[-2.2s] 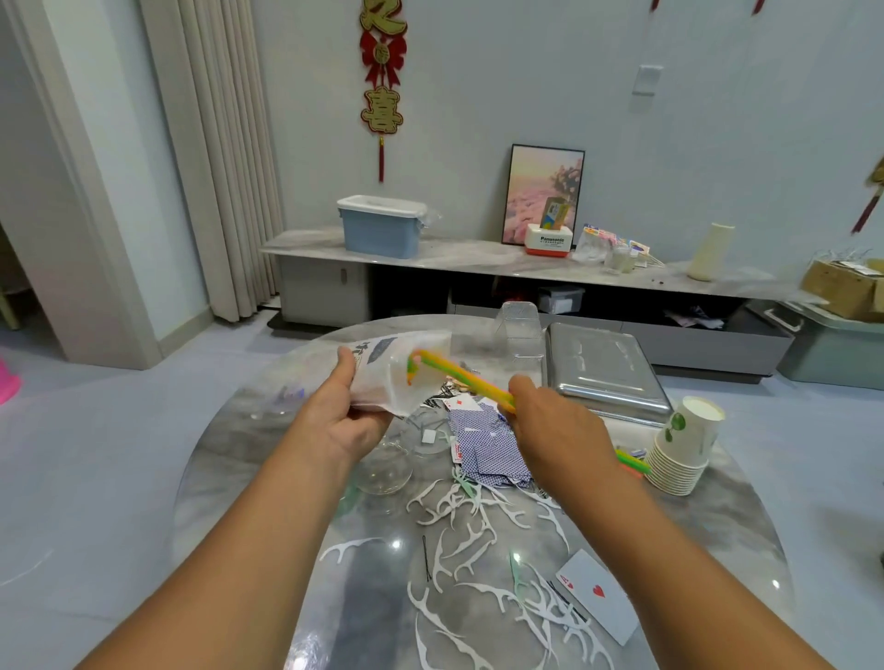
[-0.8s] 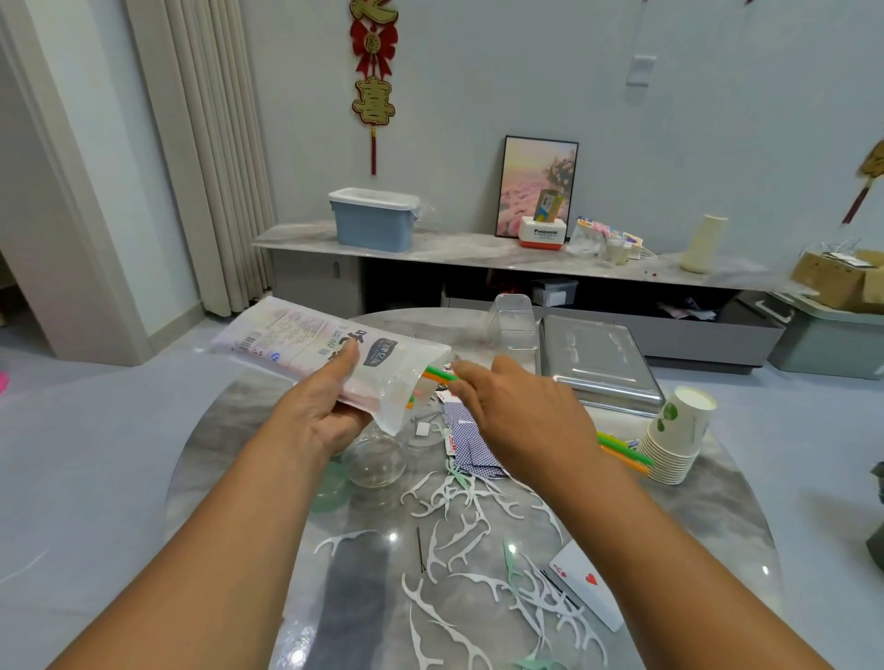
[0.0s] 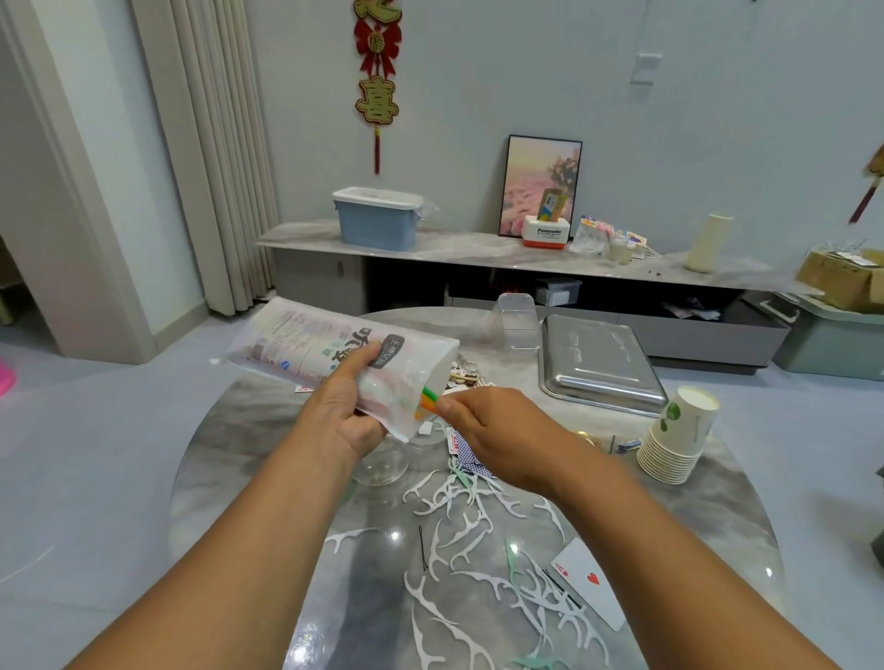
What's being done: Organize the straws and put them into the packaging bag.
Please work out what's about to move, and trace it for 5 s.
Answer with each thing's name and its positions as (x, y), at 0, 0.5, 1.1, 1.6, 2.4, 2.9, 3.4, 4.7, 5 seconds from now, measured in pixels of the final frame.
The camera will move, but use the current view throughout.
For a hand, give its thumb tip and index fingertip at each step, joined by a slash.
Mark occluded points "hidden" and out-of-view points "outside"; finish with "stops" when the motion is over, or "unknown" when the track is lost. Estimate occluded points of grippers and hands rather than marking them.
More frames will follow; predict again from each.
white plastic straw bag: (340, 358) (299, 365) (319, 357) (310, 351) (318, 351) (321, 341) (349, 342) (268, 387) (299, 376)
bunch of colored straws: (430, 401) (443, 352) (448, 357) (457, 335) (462, 341) (448, 358) (463, 374) (449, 358) (469, 355)
left hand: (396, 346)/(390, 346) (351, 332)/(356, 335) (364, 325)/(374, 329) (359, 327)/(366, 330) (363, 329)/(372, 334) (368, 324)/(377, 328) (397, 351)/(405, 348) (374, 343)/(370, 347) (390, 331)/(392, 338)
right hand: (435, 398)/(461, 437) (475, 350)/(466, 360) (468, 360)/(486, 397) (482, 339)/(497, 385) (474, 346)/(478, 353) (465, 362)/(466, 405) (477, 367)/(486, 404) (512, 317)/(554, 294) (517, 327)/(526, 333)

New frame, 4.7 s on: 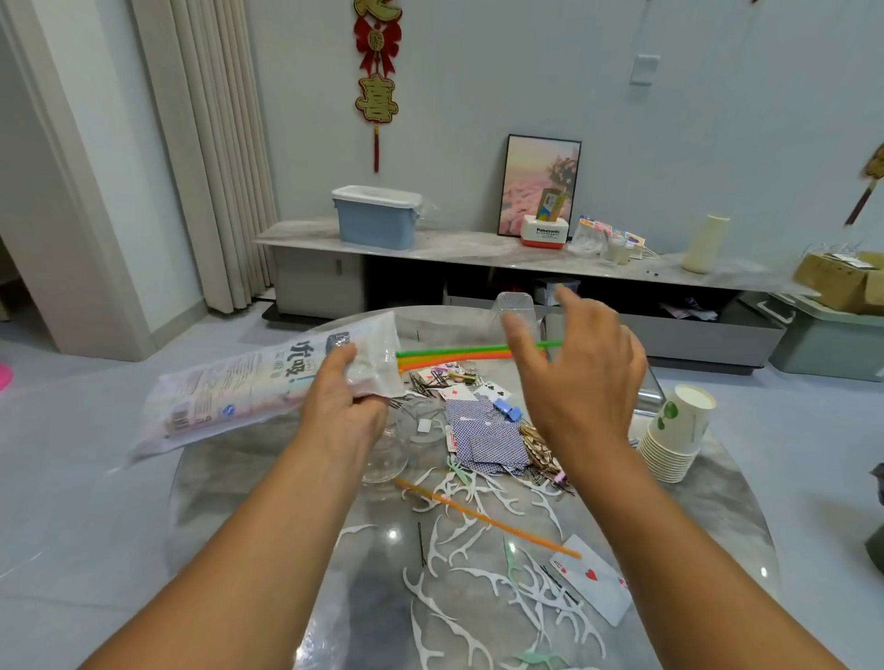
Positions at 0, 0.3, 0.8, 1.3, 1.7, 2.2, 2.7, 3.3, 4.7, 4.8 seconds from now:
white plastic straw bag: (269, 384) (300, 373) (416, 379) (504, 381) (467, 489) (454, 494) (439, 446) (436, 434) (447, 458) (450, 448)
bunch of colored straws: (449, 356) (469, 354) (581, 310) (553, 278) (516, 313) (448, 315) (440, 312) (456, 325) (468, 340) (464, 331)
single orange straw: (486, 518) (486, 518) (486, 518) (486, 518) (486, 518) (486, 518) (486, 518) (517, 466) (467, 315) (458, 317)
left hand: (375, 341)/(371, 345) (391, 329)/(393, 336) (490, 339)/(517, 392) (573, 420)/(482, 284) (562, 393)/(459, 273) (524, 375)/(433, 275) (487, 339)/(404, 255) (498, 359)/(430, 255) (515, 373)/(436, 258) (507, 362)/(424, 254)
right hand: (513, 315)/(554, 293) (517, 326)/(526, 332) (518, 311)/(505, 338) (500, 315)/(511, 348) (545, 220)/(537, 190) (455, 313)/(438, 279) (500, 315)/(488, 320) (516, 470)/(521, 471) (477, 280)/(448, 265) (481, 285)/(448, 301)

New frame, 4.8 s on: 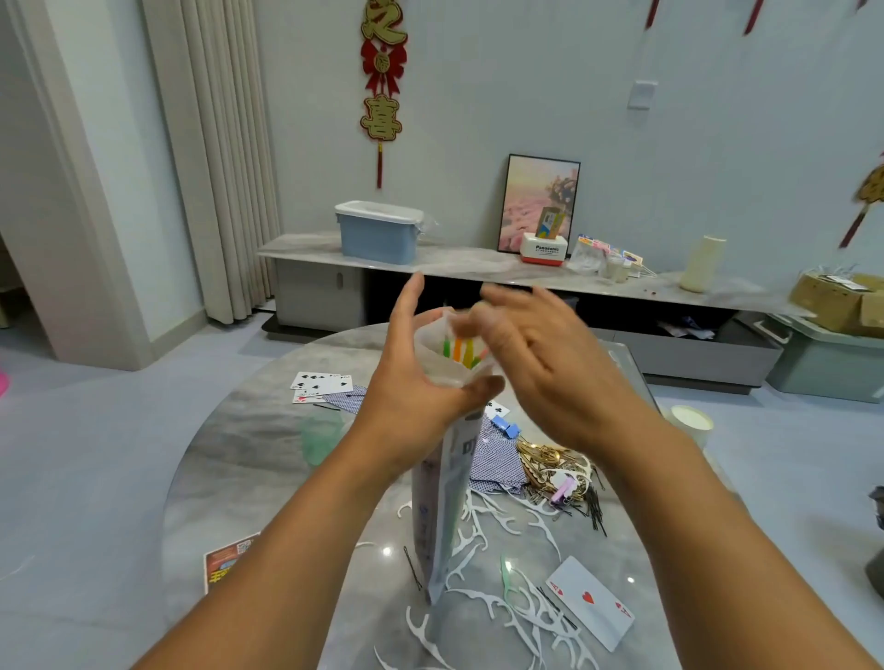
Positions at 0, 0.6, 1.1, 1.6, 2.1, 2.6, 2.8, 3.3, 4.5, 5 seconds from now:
white plastic straw bag: (447, 467) (443, 456) (457, 436) (453, 451) (451, 455) (458, 444) (458, 444) (460, 430) (500, 331) (340, 359)
single orange straw: (457, 348) (460, 327) hidden hidden hidden hidden hidden hidden hidden hidden
left hand: (504, 382)/(425, 275) (491, 361)/(417, 250) (497, 392)/(457, 312) (496, 390)/(455, 316) (504, 399)/(470, 338) (470, 353)/(474, 351) (462, 355)/(472, 359) (458, 327)/(460, 331) (505, 415)/(478, 340) (350, 369)/(332, 334)
right hand: (480, 307)/(447, 321) (509, 357)/(474, 340) (471, 358)/(482, 349) (479, 370)/(491, 345) (474, 368)/(471, 340) (485, 352)/(473, 349) (472, 373)/(476, 383) (485, 343)/(498, 321) (625, 241)/(617, 251) (533, 415)/(519, 411)

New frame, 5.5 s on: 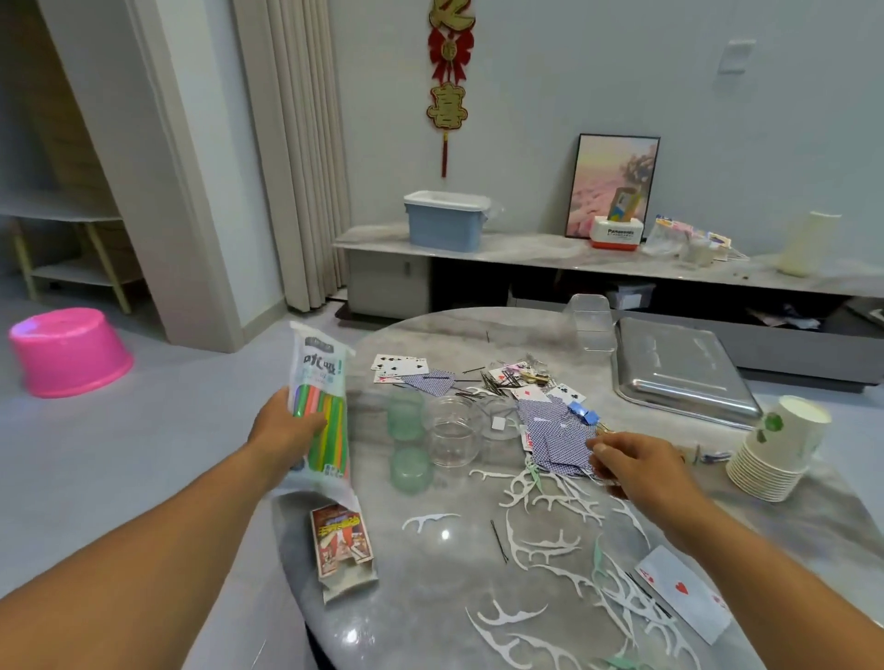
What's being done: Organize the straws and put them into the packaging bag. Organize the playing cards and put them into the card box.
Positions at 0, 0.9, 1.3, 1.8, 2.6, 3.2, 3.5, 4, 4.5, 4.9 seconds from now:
white plastic straw bag: (320, 412) (339, 426) stops
white dental floss picks: (566, 560) (566, 560) (566, 560) (564, 553) (581, 510) (549, 533) stops
ace of hearts card: (684, 591) (684, 591) (660, 575) (593, 523) (599, 529) stops
pile of blue-backed playing cards: (558, 435) (558, 435) (558, 435) (558, 435) (577, 426) (568, 405) (521, 411) stops
pile of gold hair clips: (644, 461) (644, 461) (644, 461) (644, 461) (630, 459) (584, 463) (579, 470) (583, 475) stops
clear round plastic jar: (452, 432) (452, 432) (452, 432) (452, 432) (452, 432) (452, 432) (452, 432) (452, 432) (452, 432) (423, 416)
clear round lid with sticker: (497, 420) (497, 420) (497, 420) (497, 420) (497, 420) (497, 420) (497, 420) (472, 409) (466, 385) (426, 402)
translucent green cup: (406, 416) (406, 416) (406, 416) (406, 416) (406, 416) (406, 416) (406, 416) (406, 416) (406, 416) (400, 392)
left hand: (326, 416)/(313, 403) (474, 486)/(447, 442) (517, 531)/(485, 491) outside/(603, 568) (576, 462)/(541, 419) (564, 452)/(554, 412) (508, 418)/(462, 347) (481, 434)/(463, 365) (421, 389)/(409, 332) (393, 415)/(398, 365)
right hand: (597, 444)/(583, 444) (695, 546)/(688, 531) (687, 570)/(685, 549) (627, 486)/(636, 472) (658, 435)/(696, 433) (617, 438)/(611, 420) (596, 426)/(596, 410) (462, 433)/(463, 392) (458, 404)/(464, 363) (408, 433)/(421, 387)

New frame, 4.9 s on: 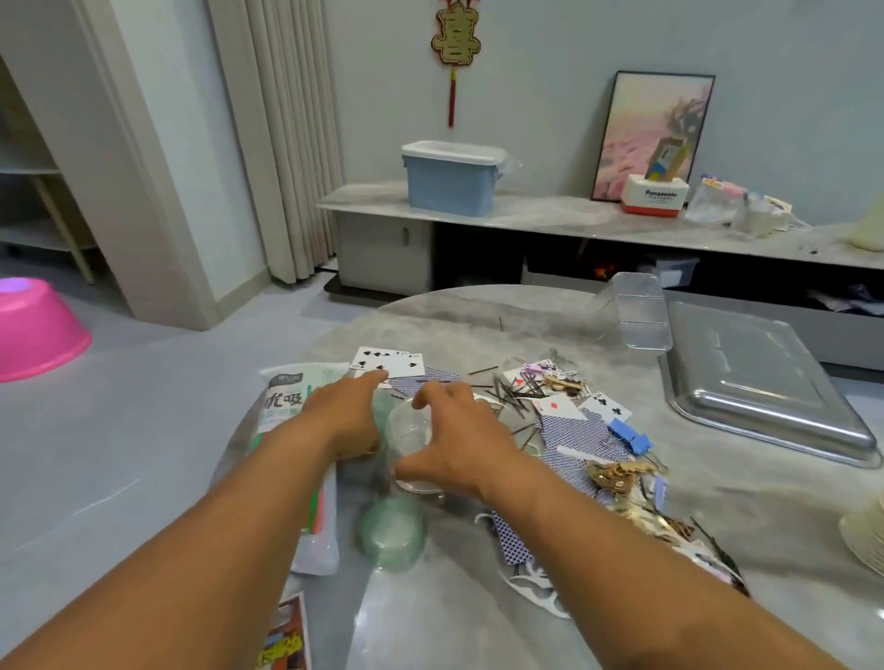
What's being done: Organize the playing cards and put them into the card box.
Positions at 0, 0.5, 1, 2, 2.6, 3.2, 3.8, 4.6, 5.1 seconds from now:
pile of blue-backed playing cards: (573, 456) (573, 456) (573, 456) (573, 456) (573, 456) (573, 456) (573, 456) (598, 511) (561, 538)
pile of gold hair clips: (642, 504) (642, 504) (642, 504) (642, 504) hidden hidden hidden (590, 490) (563, 483)
clear round plastic jar: (414, 445) (608, 411) (752, 499) hidden (773, 499) stops
translucent green cup: (383, 412) (545, 359) (800, 426) hidden (798, 455) stops
translucent green round lid: (392, 532) (392, 532) (392, 532) (392, 532) (578, 487) (796, 434) (840, 429) (869, 467) (869, 467)
left hand: (373, 441)/(382, 369) (582, 374)/(528, 317) (844, 435)/(777, 374) (629, 469)/(627, 391) (418, 532)/(415, 490) (844, 456)/(778, 383) outside/(846, 384) (595, 400)/(567, 365) (584, 444)/(564, 426)
right hand: (391, 477)/(411, 405) (582, 431)/(616, 356) (722, 485)/(835, 415) (730, 438)/(815, 355) (593, 506)/(598, 461) (685, 548)/(674, 514) (659, 541)/(658, 500) (656, 511)/(659, 474) (606, 487)/(604, 452)

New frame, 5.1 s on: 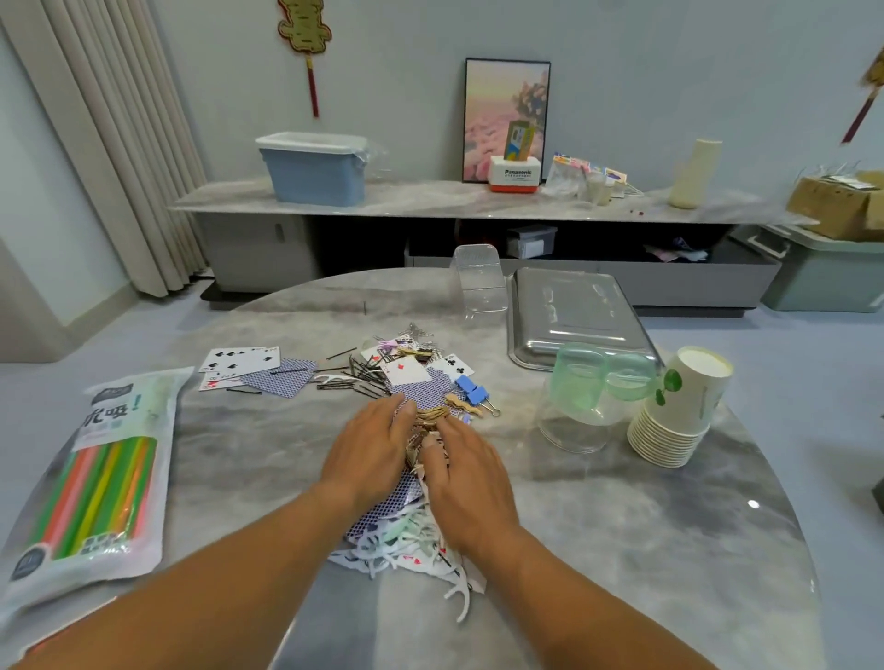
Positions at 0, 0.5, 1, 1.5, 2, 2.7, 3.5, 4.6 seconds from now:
white dental floss picks: (407, 546) (407, 546) (407, 546) (407, 546) (407, 546) (407, 546) (407, 546) outside
pile of blue-backed playing cards: (394, 490) (384, 469) (384, 469) (384, 469) (384, 469) (386, 546) outside outside
few playing cards with spades: (256, 370) (261, 368) (367, 375) (348, 416) (348, 416) (371, 487) (375, 585) (349, 629)
pile of gold hair clips: (421, 445) (449, 470) (449, 470) (449, 470) (449, 470) (476, 524) (504, 601) (511, 622)
left hand: (411, 403)/(404, 392) (272, 351)/(230, 351) (356, 362)/(364, 350) (352, 320)/(342, 307) (390, 308)/(398, 313) (386, 424)/(397, 403) (388, 490)/(382, 435) outside
right hand: (426, 436)/(436, 408) (440, 357)/(458, 346) (397, 366)/(397, 352) (414, 328)/(426, 316) (399, 317)/(392, 311) (410, 424)/(392, 408) (507, 465)/(511, 446) (588, 590)/(576, 546)

